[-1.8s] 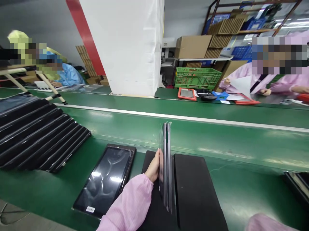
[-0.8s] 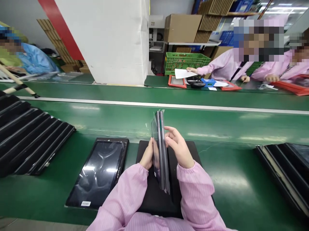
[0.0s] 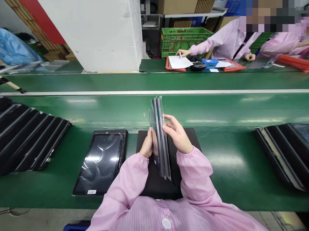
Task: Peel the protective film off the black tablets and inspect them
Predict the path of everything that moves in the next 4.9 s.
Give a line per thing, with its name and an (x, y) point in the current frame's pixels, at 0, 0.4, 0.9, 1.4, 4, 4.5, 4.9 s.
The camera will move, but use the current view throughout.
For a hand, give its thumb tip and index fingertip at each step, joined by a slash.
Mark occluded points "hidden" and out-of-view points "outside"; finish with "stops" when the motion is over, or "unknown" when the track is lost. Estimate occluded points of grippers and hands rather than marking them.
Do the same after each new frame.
pair of dark gray tablets: (160, 139) (161, 138) (161, 137) (164, 137) (159, 155) (162, 155) (162, 156)
left hand: (152, 127)/(159, 130) (152, 127)/(159, 130) (151, 127)/(160, 132) (152, 127)/(159, 131) (160, 138)/(165, 112) (166, 141)/(169, 110) (167, 146)/(170, 111)
right hand: (162, 126)/(161, 117) (163, 125)/(162, 117) (164, 124)/(162, 117) (169, 124)/(166, 116) (160, 134)/(159, 112) (163, 135)/(160, 110) (163, 141)/(161, 110)

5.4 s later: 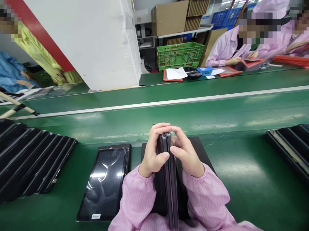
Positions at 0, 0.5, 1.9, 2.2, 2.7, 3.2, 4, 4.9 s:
pair of dark gray tablets: (168, 176) (168, 181) (175, 160) (168, 155) (167, 160) (173, 159) (174, 157) (177, 160)
left hand: (172, 156)/(172, 130) (171, 159)/(172, 136) (149, 125)/(158, 135) (149, 123)/(157, 130) (149, 124)/(157, 133) (152, 125)/(160, 132) (152, 125)/(155, 134) (155, 126)/(159, 135)
right hand: (167, 147)/(162, 130) (167, 151)/(163, 136) (181, 191)/(184, 145) (180, 184)/(177, 131) (175, 164)/(165, 136) (183, 159)/(172, 135) (190, 188)/(181, 133) (194, 200)/(180, 140)

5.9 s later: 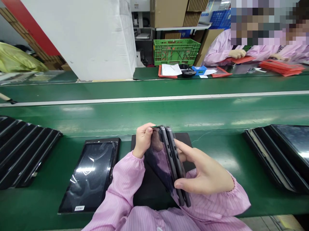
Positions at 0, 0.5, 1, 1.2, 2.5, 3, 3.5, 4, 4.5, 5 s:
pair of dark gray tablets: (167, 164) (168, 167) (168, 168) (168, 168) (156, 174) (157, 173) (151, 148) (143, 143) stops
left hand: (151, 127)/(157, 131) (152, 130)/(160, 134) (152, 129)/(159, 135) (152, 130)/(158, 135) (146, 131)/(155, 137) (143, 129)/(148, 129) (132, 105)/(141, 112) (129, 108)/(138, 115) (131, 109)/(140, 113) (132, 108)/(141, 114)
right hand: (172, 183)/(162, 134) (172, 190)/(160, 136) (171, 192)/(161, 136) (171, 191)/(161, 136) (153, 193)/(154, 133) (152, 180)/(154, 131) (159, 185)/(149, 144) (154, 178)/(142, 142) (153, 155)/(146, 146) (148, 153)/(146, 148)

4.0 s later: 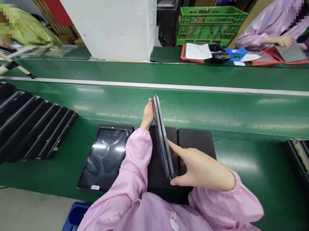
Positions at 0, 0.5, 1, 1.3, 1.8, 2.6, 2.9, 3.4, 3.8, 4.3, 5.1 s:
pair of dark gray tablets: (163, 140) (168, 140) (166, 140) (169, 139) (175, 139) (171, 145) (170, 146) (172, 147) (172, 147) (169, 142) (173, 150)
left hand: (149, 97)/(158, 106) (153, 98)/(161, 104) (153, 98)/(162, 105) (155, 97)/(163, 105) (159, 98)/(160, 109) (159, 98)/(166, 106) (158, 97)/(167, 105) (159, 100)/(168, 106) (160, 100)/(168, 106) (158, 98)/(165, 106) (162, 100)/(170, 106)
right hand: (174, 182)/(162, 139) (178, 158)/(167, 145) (171, 155)/(168, 148) (178, 153)/(171, 147) (188, 155)/(177, 146) (183, 166)/(173, 154) (182, 164)/(172, 156) (182, 165)/(172, 156) (182, 163)/(172, 154) (178, 156)/(168, 147) (181, 158)/(171, 145)

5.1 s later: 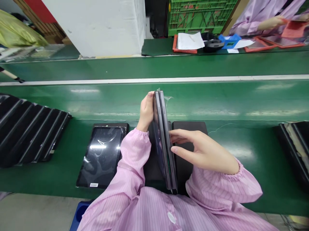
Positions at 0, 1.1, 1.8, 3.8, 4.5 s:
pair of dark gray tablets: (164, 141) (171, 155) (177, 165) (163, 156) (176, 149)
left hand: (149, 92)/(160, 98) (160, 98)/(171, 105) (163, 111)/(178, 103) unknown
right hand: (171, 148)/(161, 136) (177, 153)/(167, 140) (183, 158)/(174, 128) (173, 191)/(159, 134) (195, 187)/(174, 135)

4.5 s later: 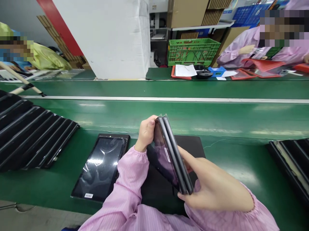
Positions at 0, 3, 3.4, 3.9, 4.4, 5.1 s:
pair of dark gray tablets: (168, 154) (178, 187) (176, 155) (162, 151) (162, 147) (157, 149)
clear protective film: hidden (181, 185) (176, 153) (162, 149) (133, 161) (111, 173)
left hand: (152, 119)/(160, 125) (167, 182)/(171, 190) (146, 159)/(149, 143) (156, 168)/(158, 157) (157, 166)/(158, 159) (148, 165)/(145, 167)
right hand: (184, 190)/(165, 142) (197, 167)/(182, 168) (195, 172)/(187, 149) (187, 152)/(187, 153) (132, 207)/(137, 212) (130, 214)/(131, 216)

